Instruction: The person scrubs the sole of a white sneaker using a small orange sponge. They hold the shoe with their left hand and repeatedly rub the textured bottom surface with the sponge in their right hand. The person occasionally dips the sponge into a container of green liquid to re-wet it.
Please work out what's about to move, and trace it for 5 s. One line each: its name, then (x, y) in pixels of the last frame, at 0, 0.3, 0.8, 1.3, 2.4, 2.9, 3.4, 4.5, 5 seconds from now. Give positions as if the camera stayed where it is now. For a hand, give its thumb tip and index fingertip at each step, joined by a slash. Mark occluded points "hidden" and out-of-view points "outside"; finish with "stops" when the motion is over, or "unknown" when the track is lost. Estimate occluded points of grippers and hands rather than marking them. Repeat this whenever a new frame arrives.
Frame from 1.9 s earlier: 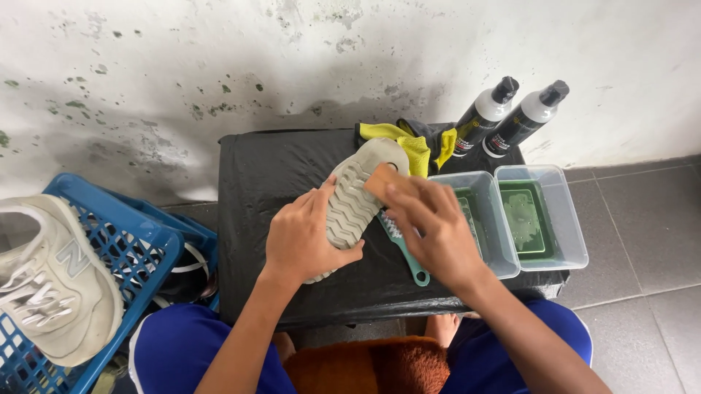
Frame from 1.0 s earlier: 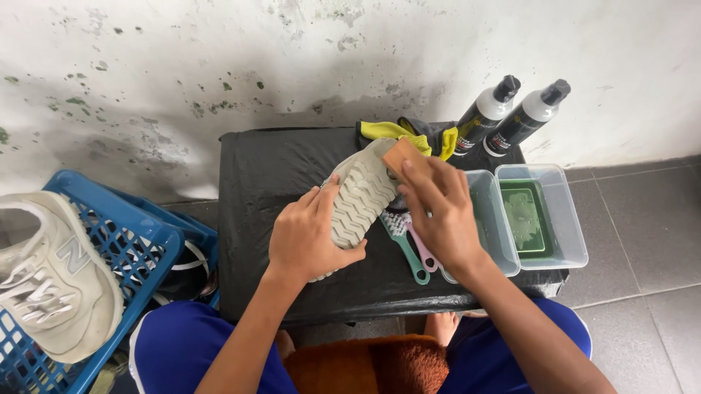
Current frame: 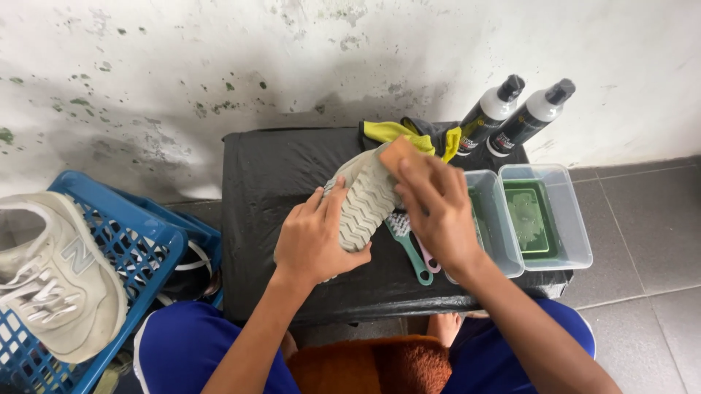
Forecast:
small orange sponge: (402, 160) (395, 167) (367, 199) (391, 174) (397, 164) (387, 167) (369, 190) (365, 186) (399, 158)
left hand: (363, 244)/(343, 188) (364, 244)/(344, 189) (365, 245)/(340, 189) (366, 241)/(331, 180) (366, 242)/(336, 183) (365, 240)/(335, 188) (366, 243)/(336, 192) (368, 241)/(334, 187) (367, 241)/(336, 196)
right hand: (402, 189)/(403, 162) (392, 199)/(392, 174) (372, 232)/(367, 206) (385, 211)/(384, 185) (397, 190)/(402, 163) (385, 204)/(382, 179) (381, 214)/(379, 187) (371, 223)/(366, 197) (397, 189)/(397, 163)

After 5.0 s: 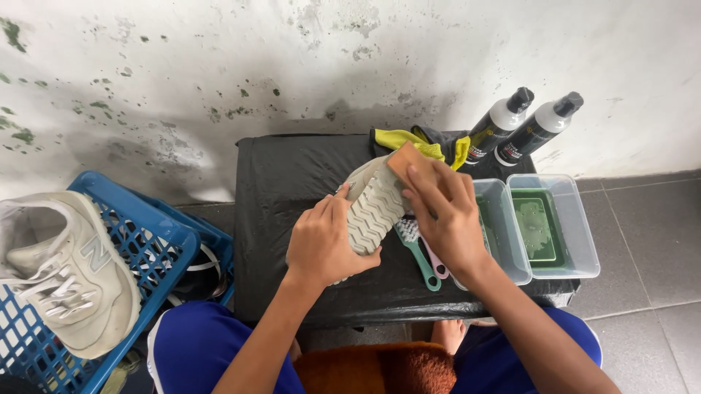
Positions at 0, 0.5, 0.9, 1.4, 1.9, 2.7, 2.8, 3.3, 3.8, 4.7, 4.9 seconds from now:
small orange sponge: (409, 165) (393, 180) (396, 179) (384, 193) (390, 186) (383, 199) (402, 181) (436, 156) (400, 173) (434, 173) (415, 184)
left hand: (375, 247)/(346, 201) (376, 247)/(347, 196) (376, 248)/(345, 192) (375, 249)/(346, 191) (375, 249)/(346, 198) (375, 249)/(345, 191) (373, 248)/(345, 199) (375, 249)/(344, 191) (375, 248)/(345, 194) (373, 247)/(343, 188) (374, 248)/(343, 186)
right hand: (406, 196)/(407, 170) (401, 205)/(402, 178) (402, 204)/(402, 177) (390, 225)/(384, 196) (392, 224)/(386, 196) (388, 232)/(384, 204) (400, 217)/(397, 191) (427, 187)/(431, 159) (404, 203)/(404, 173) (429, 201)/(432, 176) (417, 220)/(417, 191)

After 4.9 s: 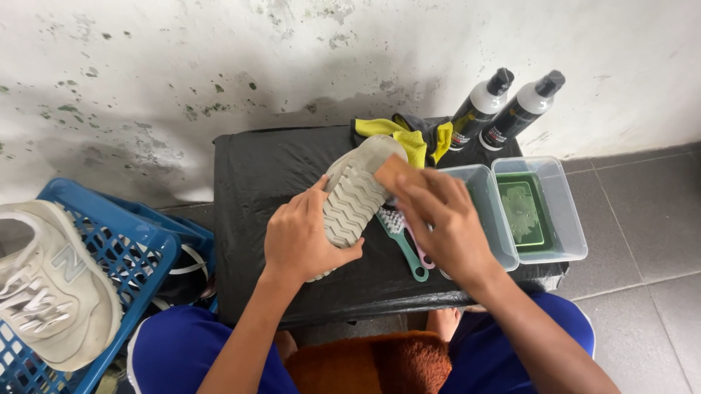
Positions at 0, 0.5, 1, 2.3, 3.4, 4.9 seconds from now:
small orange sponge: (395, 175) (399, 181) (411, 174) (390, 168) (366, 185) (381, 197)
right hand: (400, 211)/(398, 182) (403, 205)/(403, 185) (413, 203)/(416, 178) (398, 198)/(398, 169) (376, 210)/(373, 183) (391, 221)/(388, 196)

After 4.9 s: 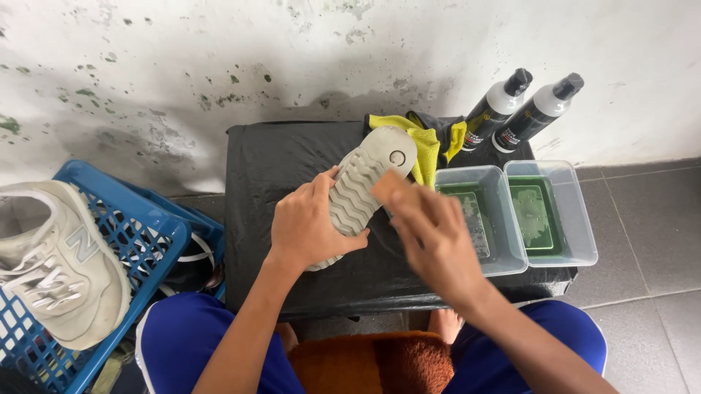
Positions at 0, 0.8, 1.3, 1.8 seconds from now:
small orange sponge: (392, 192) (390, 194) (372, 202) (373, 198)
right hand: (401, 216)/(399, 191) (397, 220)/(394, 193) (380, 232)/(377, 204) (377, 235)/(373, 206)

